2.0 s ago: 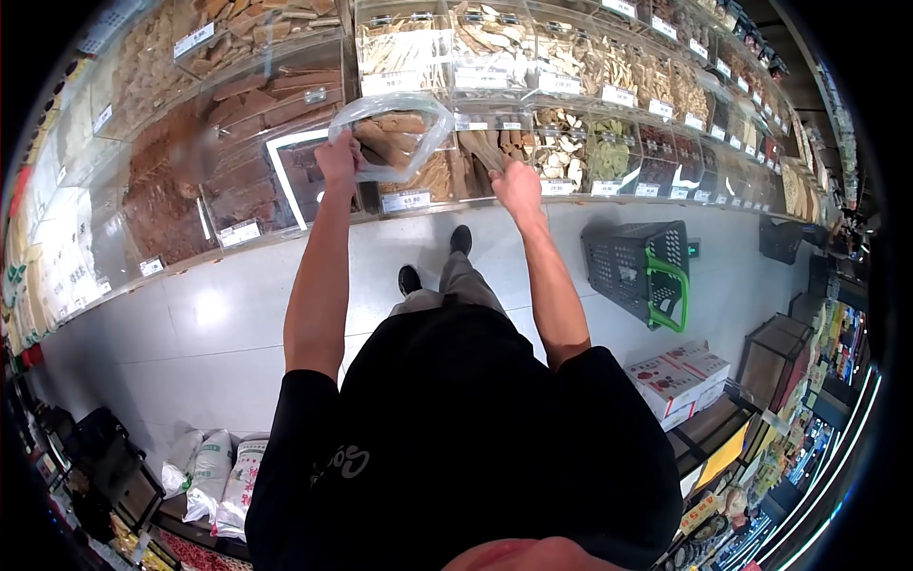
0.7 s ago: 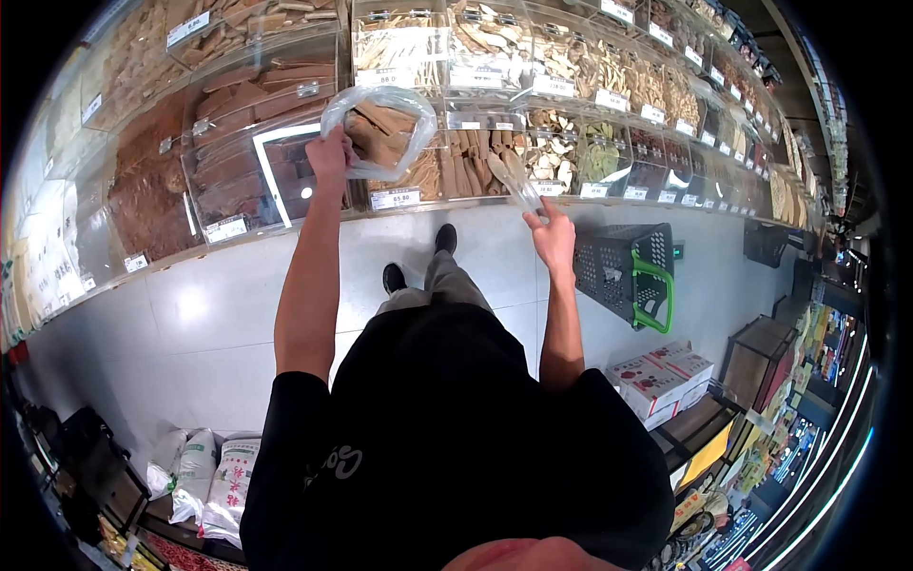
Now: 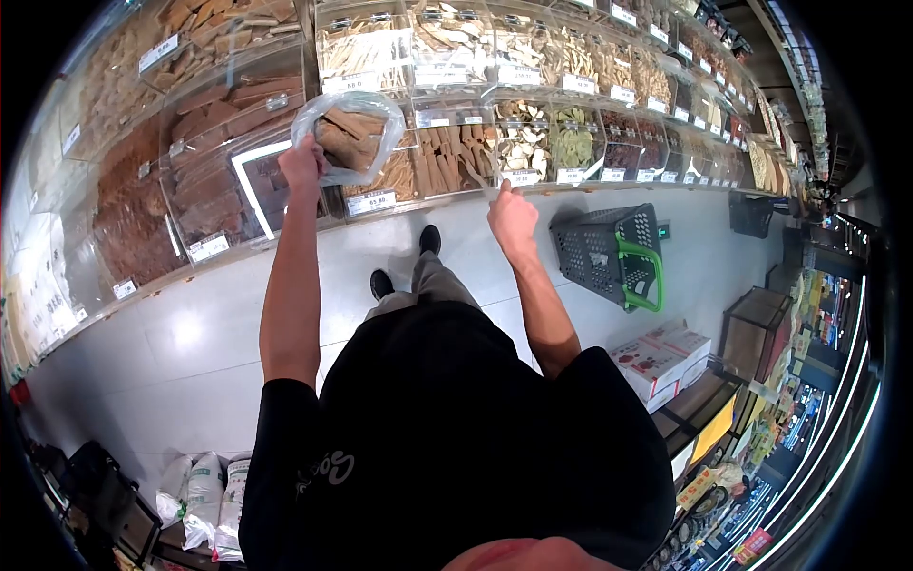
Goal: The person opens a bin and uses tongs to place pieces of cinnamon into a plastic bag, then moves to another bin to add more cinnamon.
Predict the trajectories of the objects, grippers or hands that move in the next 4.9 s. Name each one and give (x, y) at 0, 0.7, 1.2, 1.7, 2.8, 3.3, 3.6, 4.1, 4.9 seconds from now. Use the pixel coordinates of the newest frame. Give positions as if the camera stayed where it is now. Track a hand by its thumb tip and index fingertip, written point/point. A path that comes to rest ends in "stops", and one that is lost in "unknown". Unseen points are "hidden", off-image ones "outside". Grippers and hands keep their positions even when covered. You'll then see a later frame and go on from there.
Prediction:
clear plastic tongs: (485, 176) (487, 167) (362, 151) (363, 141) (618, 330) (606, 230) (528, 120) (537, 139) (647, 307)
thick rolled cinnamon bark: hidden hidden hidden hidden (537, 330) (508, 205) (489, 22) (486, 64) (572, 297)
cinnamon stick: hidden (460, 141) (354, 119) (355, 124) hidden hidden hidden hidden hidden
right hand: (501, 204)/(507, 191) (502, 204)/(515, 178) (387, 170)/(390, 134) (402, 169)/(399, 143) (511, 315)/(570, 269) (522, 281)/(600, 243) (519, 211)/(576, 161) (541, 221)/(607, 180) (569, 298)/(631, 254)

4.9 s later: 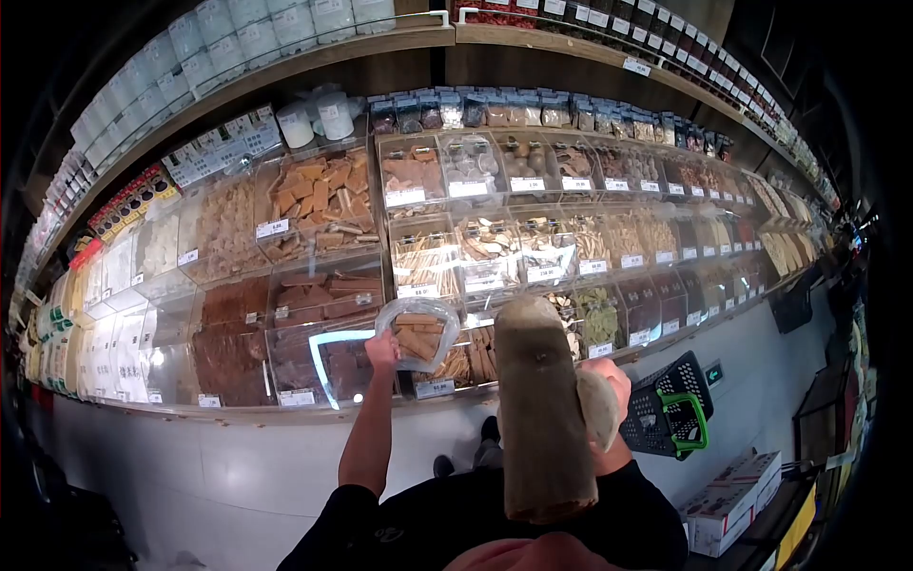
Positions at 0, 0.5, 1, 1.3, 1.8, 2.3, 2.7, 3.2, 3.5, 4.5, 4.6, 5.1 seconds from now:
clear plastic tongs: (598, 407) (596, 428) (585, 426) (480, 315) (436, 342) (525, 357) (533, 364) (553, 426) (543, 444) (443, 345) (470, 348) (464, 291)
thick rolled cinnamon bark: (542, 410) (539, 428) (522, 426) (443, 274) (418, 326) (420, 328) (420, 328) (418, 325) (418, 326) hidden hidden hidden
brown cinnamon roll: hidden hidden hidden hidden hidden hidden (515, 340) (586, 439) (573, 464) (415, 335) (415, 338) hidden
right hand: (540, 411)/(578, 376) (533, 433)/(577, 385) (533, 425)/(574, 380) (507, 357)/(516, 322) (458, 370)/(462, 342) (534, 389)/(544, 378) (550, 396)/(556, 380) (555, 401)/(569, 375) (543, 403)/(564, 380) (470, 373)/(474, 340) (492, 378)/(500, 346) (463, 332)/(474, 326)

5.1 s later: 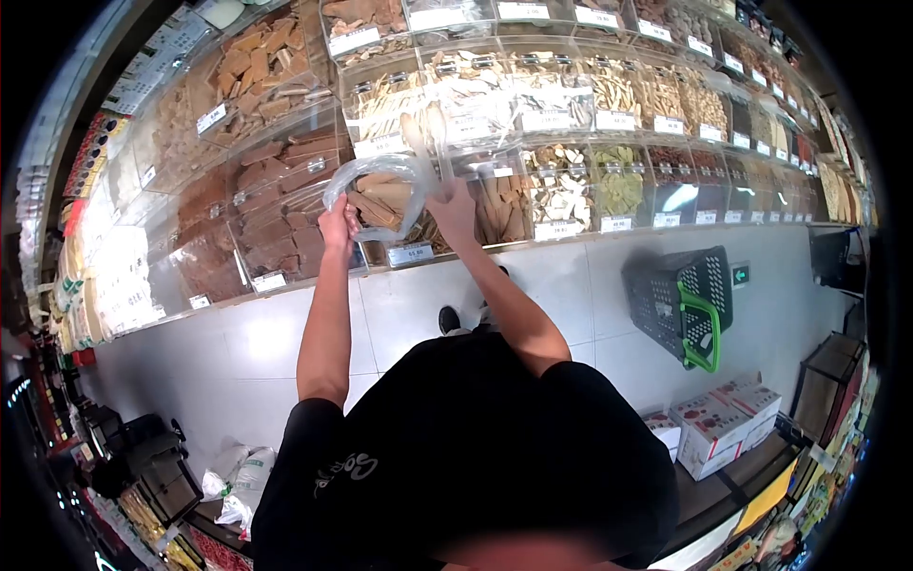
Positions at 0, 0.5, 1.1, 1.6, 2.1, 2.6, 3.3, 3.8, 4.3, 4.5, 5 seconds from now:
clear plastic bag: (379, 198) (376, 174) (377, 157) (388, 171) (390, 169) (388, 170) (393, 175) (394, 176) (387, 174) stops
clear plastic tongs: (428, 146) (417, 97) (391, 55) (496, 140) (481, 236) (425, 195) (493, 235) (494, 222) (388, 175) (484, 121) (513, 228)
short cinnamon piece: hidden hidden hidden hidden hidden (362, 160) (394, 168) (396, 168) hidden hidden hidden
cinnamon stick: hidden hidden hidden hidden hidden hidden hidden (466, 196) (382, 177) stops
left hand: (344, 194)/(348, 209) (327, 182)/(322, 187) (316, 191)/(321, 191) (388, 189)/(416, 187) (374, 198)/(405, 190) (366, 199)/(404, 192) (364, 196)/(404, 188) (365, 199)/(403, 190) (367, 197)/(403, 189) stops
right hand: (428, 197)/(443, 189) (425, 149)/(437, 137) (406, 110)/(415, 95) (506, 186)/(532, 155) (489, 256)/(504, 240) (465, 238)/(471, 195) (504, 255)/(519, 243) (513, 252)/(526, 236) (428, 195)/(422, 158) (503, 177)/(524, 135) (522, 246)/(538, 245)

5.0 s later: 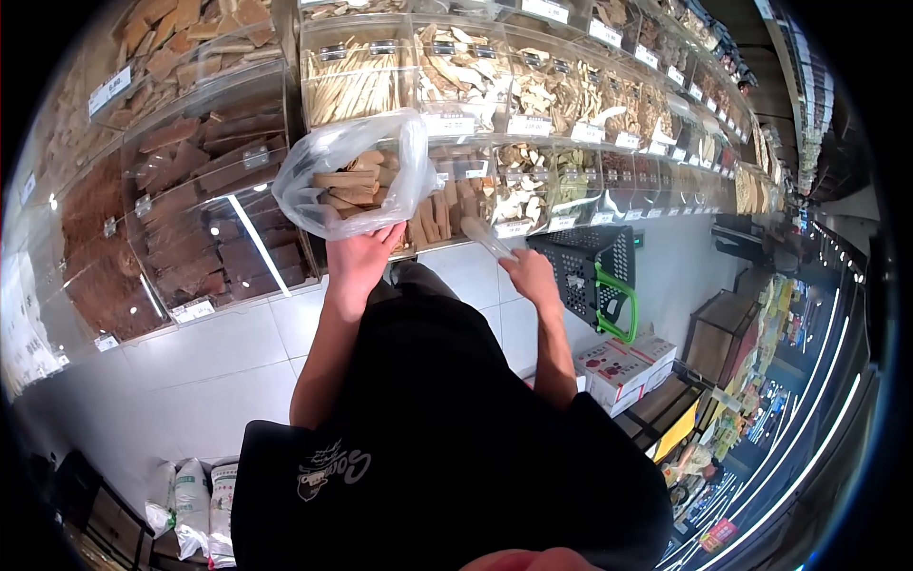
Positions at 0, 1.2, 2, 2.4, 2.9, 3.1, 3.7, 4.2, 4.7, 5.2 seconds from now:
clear plastic tongs: (488, 240) (483, 209) (417, 225) (497, 238) (477, 237) (509, 227) (485, 224) (456, 198) (458, 217) (421, 214)
long dark cinnamon stick: hidden hidden (345, 179) (304, 170) (305, 170) (303, 169) (304, 170) (305, 170) (304, 167) (298, 167)
tan cinnamon stick: hidden hidden hidden hidden (450, 232) (473, 215) (343, 159) (346, 159) (344, 156) (327, 158)
right hand: (501, 261)/(512, 257) (493, 226)/(503, 222) (486, 259)/(496, 206) (526, 273)/(541, 245) (495, 251)/(495, 268) (534, 268)/(537, 252) (517, 253)/(534, 227) (460, 214)/(473, 210) (475, 239)/(488, 235) (479, 248)/(490, 201)

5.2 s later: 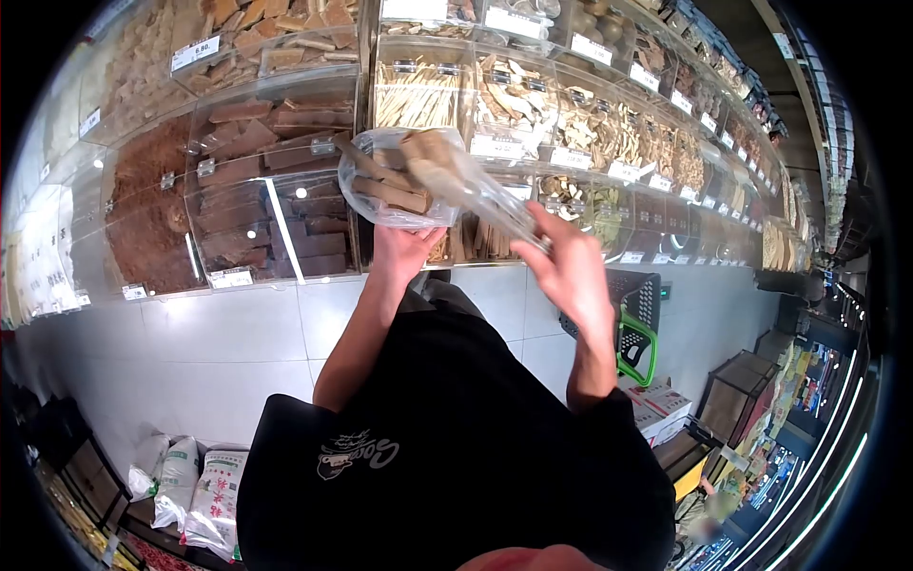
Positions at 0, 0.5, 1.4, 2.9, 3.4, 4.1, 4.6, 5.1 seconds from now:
clear plastic tongs: (478, 193) (520, 244) (535, 257) (513, 69) (513, 69) (513, 69) hidden hidden
clear hinged bin lid: (512, 186) (512, 186) (512, 186) (512, 207) (489, 229) hidden hidden hidden
tan cinnamon piece: (427, 154) (411, 178) (411, 178) hidden hidden hidden hidden hidden
broad cinnamon bark piece: hidden hidden (507, 220) (409, 170) (413, 170) (409, 178) hidden hidden
left hand: (382, 193)/(416, 187) (375, 196)/(410, 189) (383, 195)/(412, 185) (412, 202)/(415, 177) (449, 221)/(437, 183) (448, 221)/(430, 182) (395, 207)/(412, 197) (408, 214)/(423, 198)
right hand: (519, 245)/(532, 206) (550, 279)/(562, 260) (553, 288)/(561, 277) (533, 233)/(528, 220) (488, 275)/(490, 259) (406, 132)/(403, 122) (447, 188)/(464, 145) (399, 238)/(401, 203)

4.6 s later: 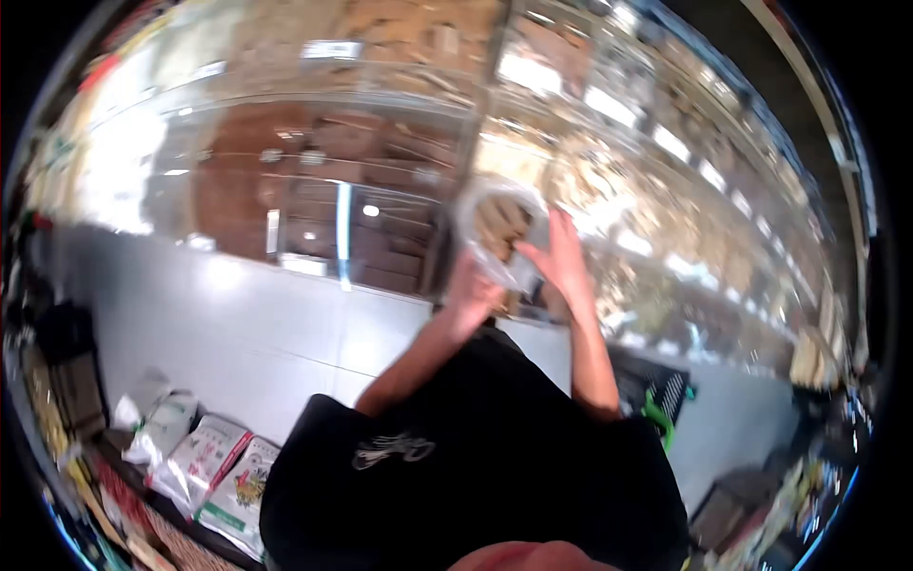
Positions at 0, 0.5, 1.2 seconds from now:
left hand: (477, 248)/(494, 243) (489, 256)/(503, 247) (518, 280)/(469, 226)
right hand: (526, 244)/(549, 209) (476, 275)/(485, 245) (538, 253)/(541, 247)

